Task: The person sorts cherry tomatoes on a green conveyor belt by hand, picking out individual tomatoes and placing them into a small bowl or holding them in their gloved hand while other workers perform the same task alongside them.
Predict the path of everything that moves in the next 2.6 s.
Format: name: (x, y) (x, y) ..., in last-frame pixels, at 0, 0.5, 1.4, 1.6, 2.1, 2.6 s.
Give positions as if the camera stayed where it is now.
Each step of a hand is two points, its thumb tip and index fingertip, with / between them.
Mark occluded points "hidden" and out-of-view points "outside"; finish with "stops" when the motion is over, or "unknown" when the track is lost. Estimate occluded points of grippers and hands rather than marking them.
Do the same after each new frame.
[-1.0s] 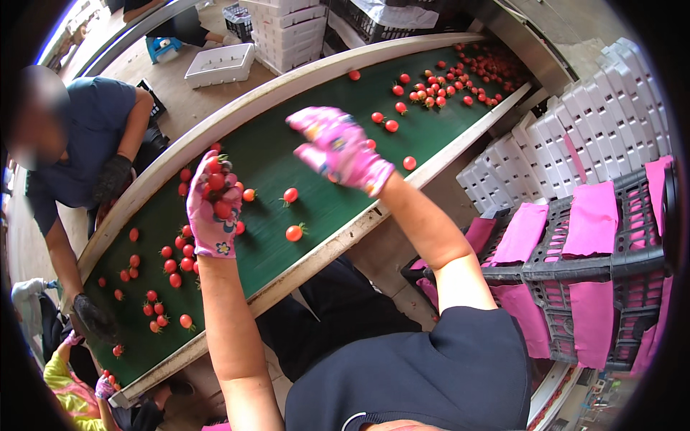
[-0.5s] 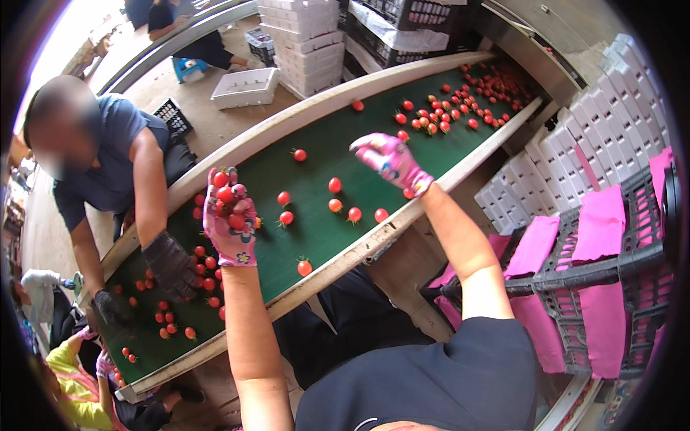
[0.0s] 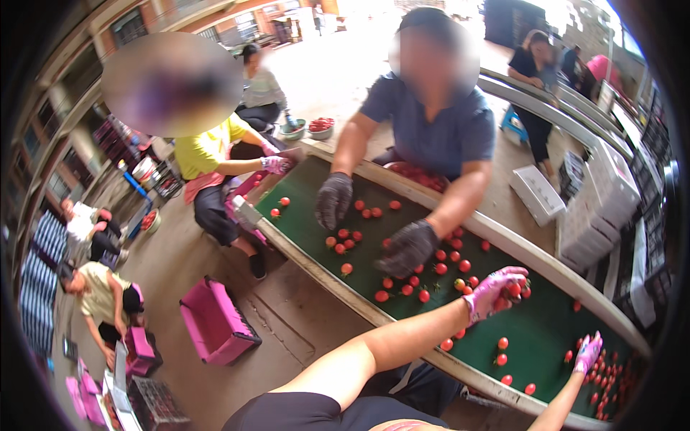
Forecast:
handful of red cherry tomatoes: (511, 293) (519, 297) (517, 282) (510, 270) stops
left hand: (519, 277)/(524, 270) (526, 278)/(534, 277) (517, 259)/(526, 266) (510, 248)/(525, 254) stops
right hand: (590, 336)/(598, 331) (572, 324)/(577, 316) (540, 297)/(550, 280) (567, 339)/(583, 334) (554, 352)/(569, 341) (562, 358)/(571, 347)

